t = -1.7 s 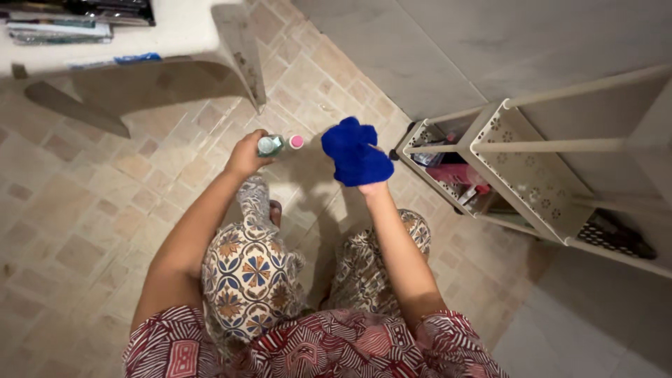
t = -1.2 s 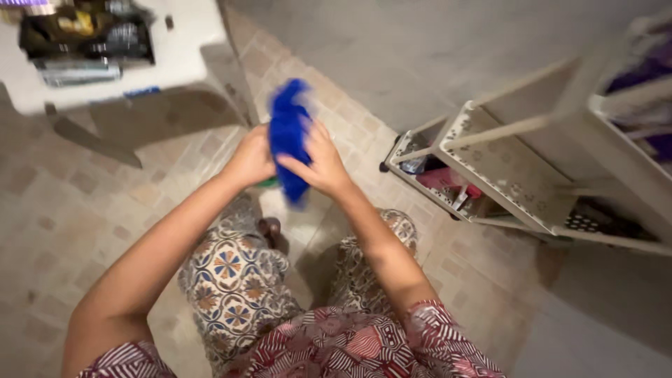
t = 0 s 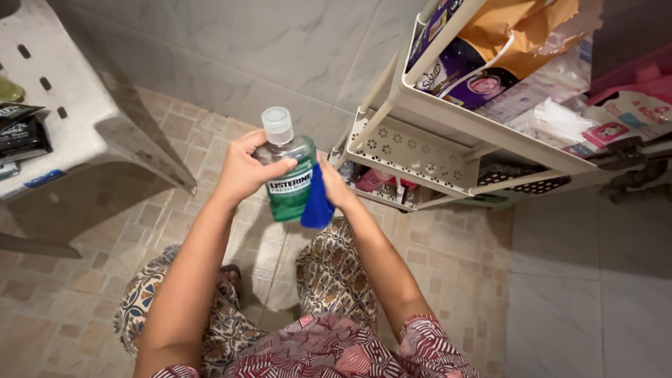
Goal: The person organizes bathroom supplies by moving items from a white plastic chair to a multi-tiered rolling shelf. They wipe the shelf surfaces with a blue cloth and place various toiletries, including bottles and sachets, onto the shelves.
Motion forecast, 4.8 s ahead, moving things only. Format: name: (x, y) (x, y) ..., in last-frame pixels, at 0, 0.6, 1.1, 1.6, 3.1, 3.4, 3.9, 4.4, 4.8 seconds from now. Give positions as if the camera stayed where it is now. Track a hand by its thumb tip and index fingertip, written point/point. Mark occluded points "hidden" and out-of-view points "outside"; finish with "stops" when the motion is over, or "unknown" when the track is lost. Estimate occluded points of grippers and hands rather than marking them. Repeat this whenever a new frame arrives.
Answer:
blue cloth: (317, 204) (285, 188) (290, 198) (311, 174) (418, 237) (416, 240) (417, 243) (415, 240) (413, 239)
green Listerine mouthwash bottle: (288, 173) (275, 158) (276, 145) (290, 174) (400, 166) (396, 141) (391, 118) stops
left hand: (292, 162)/(288, 139) (286, 150)/(267, 136) (287, 146)/(232, 111) (303, 172)/(297, 142) (429, 169)/(417, 146) (432, 125)/(420, 97) (410, 116)/(404, 95) (403, 115)/(400, 90) (396, 117)/(397, 91)
right hand: (321, 156)/(302, 151) (273, 200)/(287, 162) (282, 196)/(285, 155) (312, 163)/(310, 139) (428, 214)/(409, 211) (427, 215)/(408, 211) (427, 222)/(410, 219) (421, 221)/(407, 223) (420, 218)/(404, 217)

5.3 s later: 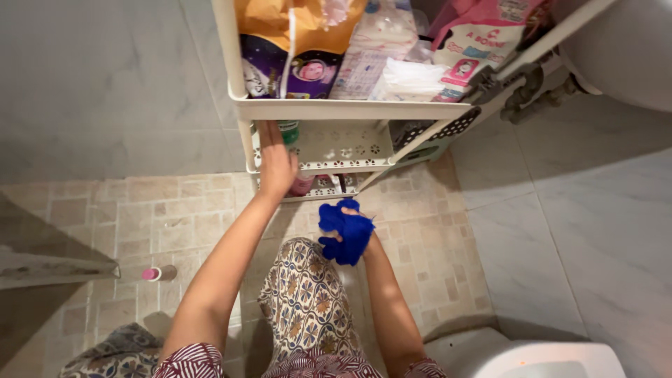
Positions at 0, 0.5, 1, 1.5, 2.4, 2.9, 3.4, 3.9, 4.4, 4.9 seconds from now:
blue cloth: (345, 232) (330, 225) (252, 224) (201, 245) (183, 221) (199, 220) (173, 188) (50, 147) hidden hidden
small white bottle with pink cap: (152, 274) (152, 274) (152, 274) (156, 277) hidden hidden (141, 185) outside hidden hidden
left hand: (289, 153)/(268, 117) (281, 175)/(280, 145) (192, 267)/(193, 263) (168, 279)/(152, 272) (199, 226)/(178, 210) (200, 217)/(193, 205) (157, 188)/(132, 164) outside unknown
right hand: (343, 211)/(329, 216) (331, 201)/(312, 210) (265, 193)/(241, 186) (198, 232)/(175, 217) (208, 219)/(186, 209) (212, 203)/(201, 181) (167, 152)/(161, 140) outside/(2, 86) unknown

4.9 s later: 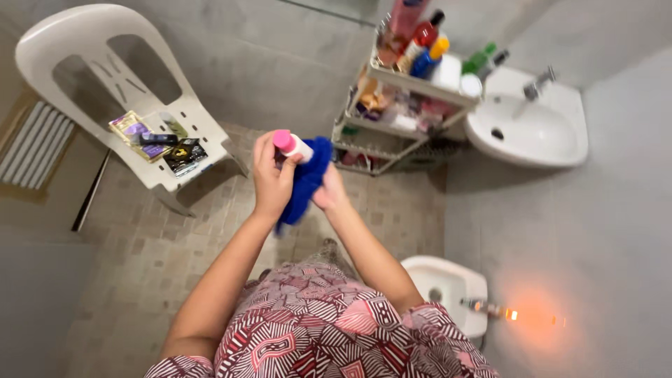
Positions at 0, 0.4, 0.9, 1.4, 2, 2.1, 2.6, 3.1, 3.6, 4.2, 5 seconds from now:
blue cloth: (304, 184) (316, 193) (327, 195) (368, 153) (343, 161) (336, 163) (336, 157) (330, 160) (291, 160) (217, 176) (178, 218)
small white bottle with pink cap: (294, 147) (299, 166) (322, 148) (370, 165) (355, 168) (360, 160) hidden hidden hidden (310, 130) (310, 130)
bunch of black and white sachets: (185, 156) (185, 156) (185, 156) (185, 156) (185, 156) (185, 156) (185, 156) (185, 156) (185, 156) (185, 156) (194, 186)
left hand: (297, 154)/(285, 137) (309, 173)/(297, 151) (329, 149)/(316, 127) (370, 175)/(373, 158) (353, 176)/(345, 165) (345, 168)/(337, 165) (342, 165)/(339, 162) (339, 164)/(336, 162) (276, 157)/(282, 164) (196, 191)/(201, 192) (175, 216)/(174, 210)
right hand: (320, 147)/(302, 145) (323, 175)/(319, 174) (330, 189)/(327, 182) (374, 163)/(373, 150) (357, 168)/(358, 164) (370, 155)/(368, 154) (364, 147)/(365, 150) (364, 152)/(370, 148) (305, 172)/(302, 160) (223, 169)/(219, 168) (188, 182)/(173, 182)

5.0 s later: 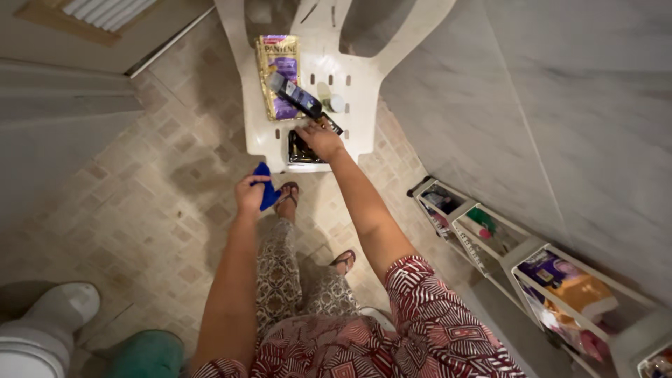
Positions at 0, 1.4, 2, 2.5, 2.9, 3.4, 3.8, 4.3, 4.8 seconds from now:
blue cloth: (265, 187) (295, 189) (284, 200) (277, 215) (272, 217) (262, 230) (283, 266) (377, 295) (422, 305)
bunch of black and white sachets: (310, 147) (296, 165) (284, 172) (275, 188) (267, 187) (252, 200) (272, 232) (366, 257) (420, 277)
dark bottle with grey cap: (297, 97) (297, 97) (325, 106) (345, 153) (351, 147) (351, 147) (351, 147) (351, 147) hidden
gold and purple Pantene sachets: (280, 76) (280, 76) (280, 76) (280, 76) (317, 99) (305, 104) (347, 199) (435, 312) (463, 327)
left hand: (264, 182)/(270, 173) (286, 164)/(278, 154) (275, 180)/(272, 167) (264, 197)/(263, 184) (259, 198)/(255, 183) (245, 209)/(249, 197) (274, 243)/(281, 227) (384, 272)/(387, 268) (437, 295)/(439, 289)
right hand: (310, 142)/(296, 125) (292, 160)/(289, 147) (322, 114)/(326, 89) (324, 150)/(324, 129) (305, 117)/(332, 108) (304, 113)/(307, 107) (375, 218)/(361, 206) (453, 331)/(445, 318) (469, 341)/(473, 334)

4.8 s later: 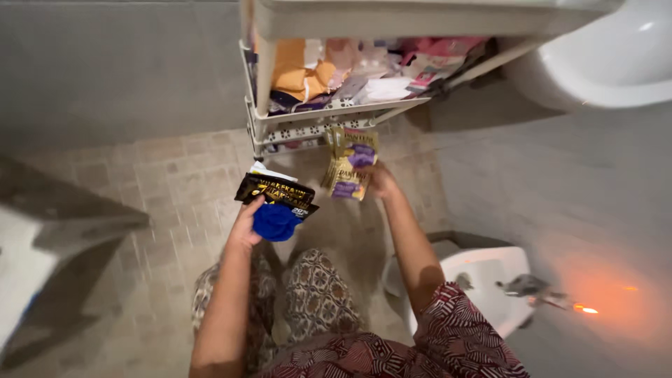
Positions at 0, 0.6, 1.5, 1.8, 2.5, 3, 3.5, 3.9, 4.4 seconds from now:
blue cloth: (274, 222) (289, 214) (283, 240) (278, 247) (272, 244) (275, 241) (278, 245) (269, 240) (278, 234)
bunch of black and white sachets: (276, 191) (296, 187) (304, 222) (298, 227) (295, 230) (296, 225) (296, 233) (283, 227) (293, 218)
gold and purple Pantene sachets: (352, 163) (356, 163) (336, 252) (330, 263) (331, 267) (328, 254) (326, 239) (321, 244) (333, 244)
left hand: (263, 198)/(266, 188) (284, 194)/(288, 182) (296, 206)/(306, 203) (290, 210)/(299, 208) (282, 231)/(298, 209) (283, 224)/(295, 204) (288, 222)/(300, 209) (287, 204)/(297, 198) (291, 204)/(301, 204)
right hand: (358, 169)/(355, 158) (365, 137)/(362, 130) (331, 180)/(323, 176) (321, 193)/(322, 179) (327, 195)/(328, 183) (335, 197)/(335, 184) (335, 181)/(340, 169) (332, 204)/(333, 195) (344, 206)/(357, 187)

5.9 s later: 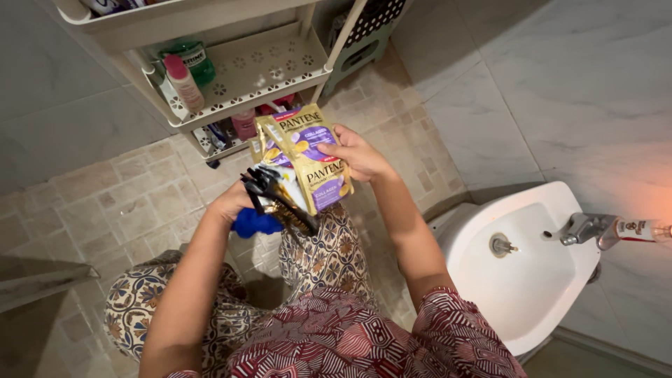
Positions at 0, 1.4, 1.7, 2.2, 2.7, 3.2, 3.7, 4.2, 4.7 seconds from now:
blue cloth: (255, 223) (250, 227) (248, 221) (229, 240) (240, 229) (239, 226) (245, 233) (257, 220) (269, 210)
bunch of black and white sachets: (280, 196) (272, 203) (266, 194) (257, 225) (278, 222) (275, 219) (284, 231) (277, 173) (294, 159)
gold and purple Pantene sachets: (308, 158) (305, 151) (304, 147) (305, 180) (316, 198) (326, 182) (312, 153) (274, 127) (238, 127)
left hand: (262, 206)/(276, 179) (266, 200)/(275, 183) (256, 193)/(269, 170) (240, 197)/(268, 189) (258, 206)/(283, 187) (258, 200)/(276, 188) (262, 212)/(281, 188) (260, 165)/(278, 162) (263, 158)/(269, 146)
right hand: (321, 144)/(313, 133) (319, 137)/(315, 125) (319, 141)/(315, 133) (326, 203)/(327, 186) (324, 202)/(323, 205) (345, 190)/(341, 182) (322, 149)/(314, 136) (298, 123)/(300, 90) (289, 158)/(292, 114)

